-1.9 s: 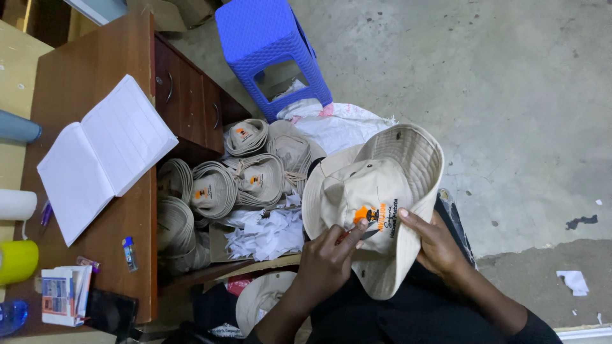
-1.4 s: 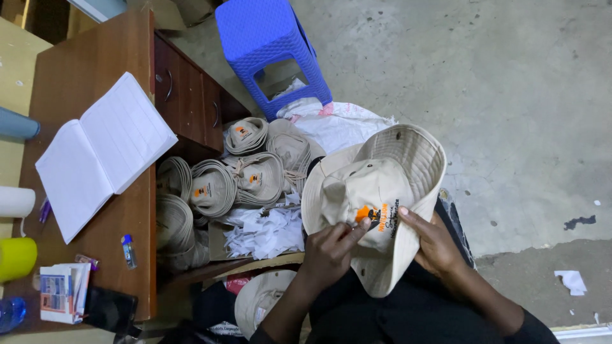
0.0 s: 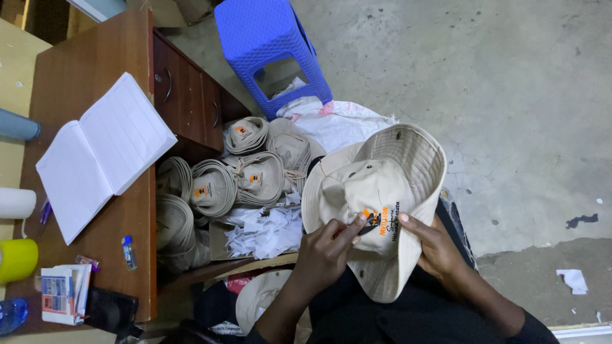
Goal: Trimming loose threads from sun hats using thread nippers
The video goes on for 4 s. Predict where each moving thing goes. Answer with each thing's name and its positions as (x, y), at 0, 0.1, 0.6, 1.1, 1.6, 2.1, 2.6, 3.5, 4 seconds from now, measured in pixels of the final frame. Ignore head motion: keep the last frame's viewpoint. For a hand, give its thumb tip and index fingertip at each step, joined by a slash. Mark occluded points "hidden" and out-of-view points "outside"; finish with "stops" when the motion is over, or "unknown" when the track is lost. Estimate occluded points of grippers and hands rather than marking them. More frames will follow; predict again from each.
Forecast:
red-handled thread nippers: (363, 229) (364, 230) (370, 237) (367, 229) (365, 231) (364, 233) (365, 225) (369, 224) (373, 242)
left hand: (350, 238)/(363, 217) (350, 237)/(364, 216) (346, 246)/(366, 223) (355, 238)/(367, 215) (348, 236)/(366, 217) (348, 236)/(368, 220) (351, 230)/(367, 215) (343, 230)/(369, 216) (351, 247)/(373, 226)
right hand: (400, 216)/(391, 190) (399, 216)/(389, 193) (397, 242)/(385, 212) (391, 245)/(376, 225) (389, 247)/(375, 220) (389, 247)/(377, 214) (386, 242)/(372, 220) (385, 238)/(374, 221) (393, 229)/(387, 210)

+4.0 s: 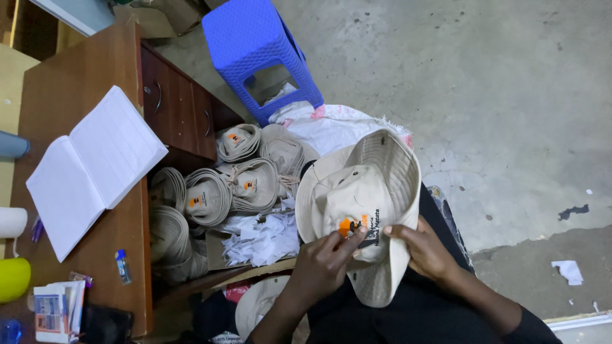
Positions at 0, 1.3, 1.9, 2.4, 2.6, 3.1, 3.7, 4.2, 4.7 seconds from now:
red-handled thread nippers: (364, 244) (366, 238) (361, 242) (361, 243) (362, 241) (364, 235) (366, 234) (365, 234) (339, 302)
left hand: (344, 250)/(364, 228) (352, 243)/(366, 225) (342, 251)/(362, 230) (344, 248)/(361, 231) (345, 247)/(362, 228) (342, 243)/(365, 230) (346, 240)/(365, 229) (344, 242)/(365, 228) (361, 314)/(390, 310)

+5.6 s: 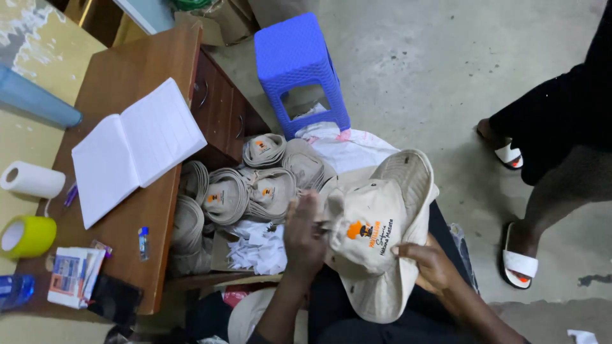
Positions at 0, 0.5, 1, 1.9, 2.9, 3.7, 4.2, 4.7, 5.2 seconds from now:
beige sun hat with orange logo: (378, 232) (377, 228) (409, 173) (362, 203) (367, 217) (379, 201) (400, 220) (403, 233) (401, 233)
red-handled thread nippers: (321, 229) (288, 228) (136, 259) (140, 255) stops
small white backing paper scrap: hidden hidden hidden (386, 224) (373, 261) (360, 239) (330, 254) hidden hidden
larger white backing paper scrap: hidden hidden hidden hidden hidden hidden (364, 231) (364, 242) (362, 251)
left hand: (322, 230)/(320, 208) (280, 220)/(272, 202) (146, 252)/(128, 250) (367, 231)/(364, 228) (362, 239)/(363, 236) (363, 244)/(358, 246) (319, 229)/(326, 219) (360, 227)/(351, 223) (356, 228)/(352, 235)
right hand: (395, 253)/(384, 227) (407, 250)/(398, 233) (462, 219)/(456, 205) (371, 256)/(365, 247) (372, 241)/(368, 234) (376, 212)/(374, 211) (370, 208)/(380, 213) (372, 224)/(374, 219) (362, 230)/(361, 229)

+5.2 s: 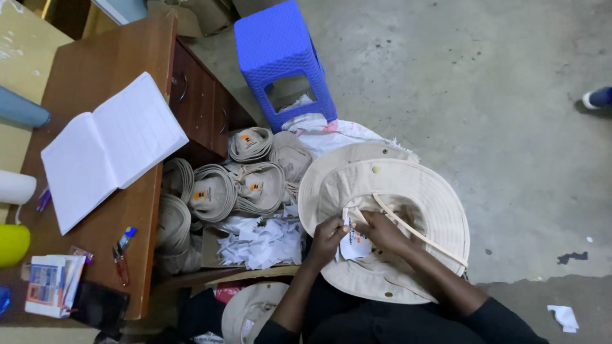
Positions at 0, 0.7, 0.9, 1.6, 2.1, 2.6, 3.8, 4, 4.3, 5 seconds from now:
larger white backing paper scrap: (355, 247) (356, 246) (357, 248) (364, 250) (355, 244) (360, 247) (367, 235) (367, 232) (368, 235) (283, 247)
left hand: (348, 224)/(345, 231) (352, 229)/(347, 224) (355, 225)/(352, 223) (357, 236)/(354, 241) (351, 232)/(353, 224) (354, 231)/(350, 235) (371, 243)/(363, 222) (369, 239)/(368, 231) (372, 235)/(366, 231) (272, 218)/(277, 220)
right hand: (354, 225)/(353, 224) (355, 222)/(352, 215) (358, 222)/(352, 215) (351, 211)/(362, 224) (351, 211)/(365, 225) (349, 219)/(360, 212) (356, 221)/(359, 219) (360, 217)/(361, 219) stops

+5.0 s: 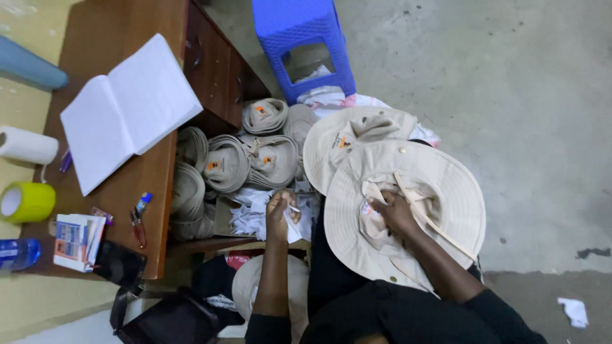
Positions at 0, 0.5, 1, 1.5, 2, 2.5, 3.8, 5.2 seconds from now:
beige sun hat with orange logo: (404, 212) (398, 217) (398, 216) (396, 208) (436, 183) (405, 201) (371, 208) (250, 299)
beige sun hat with orange logo: (352, 137) (352, 137) (344, 143) (339, 146) (381, 171) (426, 208) (441, 201) (423, 194)
left hand: (284, 196)/(288, 198) (283, 186)/(283, 180) (353, 187)/(336, 180) (336, 184)/(336, 174) (352, 194)/(351, 178) (356, 235)/(359, 234) (319, 196)/(319, 181) (361, 226)/(355, 185)
right hand: (373, 201)/(374, 204) (376, 197)/(375, 209) (374, 195)/(378, 207) (406, 172)/(398, 182) (459, 146)/(452, 148) (446, 160)/(434, 166) (384, 197)/(377, 198) (418, 235)/(402, 221)

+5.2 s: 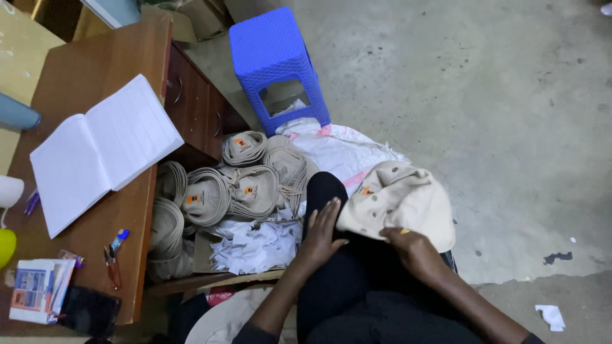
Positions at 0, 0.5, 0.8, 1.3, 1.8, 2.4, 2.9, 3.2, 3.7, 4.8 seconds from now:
beige sun hat with orange logo: (399, 204) (385, 182) (391, 188) (396, 203) (390, 196) (384, 204) (379, 206) (376, 206) (374, 203) (381, 215)
red-handled thread nippers: (112, 269) (112, 269) (112, 269) (112, 269) (112, 269) (112, 269) (112, 269) (112, 269) (112, 269) (103, 257)
left hand: (344, 240)/(336, 200) (326, 190)/(328, 187) (395, 224)/(394, 231) (406, 253)/(414, 225) (377, 222)/(382, 215) (361, 224)/(361, 213) (322, 204)/(324, 209) (342, 218)/(338, 215) (339, 222)/(328, 228) (119, 266)/(112, 261)
right hand: (398, 244)/(382, 231) (485, 172)/(478, 166) (398, 208)/(388, 189) (427, 210)/(391, 189) (387, 222)/(384, 201) (383, 227)/(381, 208) (383, 235)/(374, 220) (388, 236)/(378, 227) (382, 225)/(377, 206) (403, 222)/(394, 216)

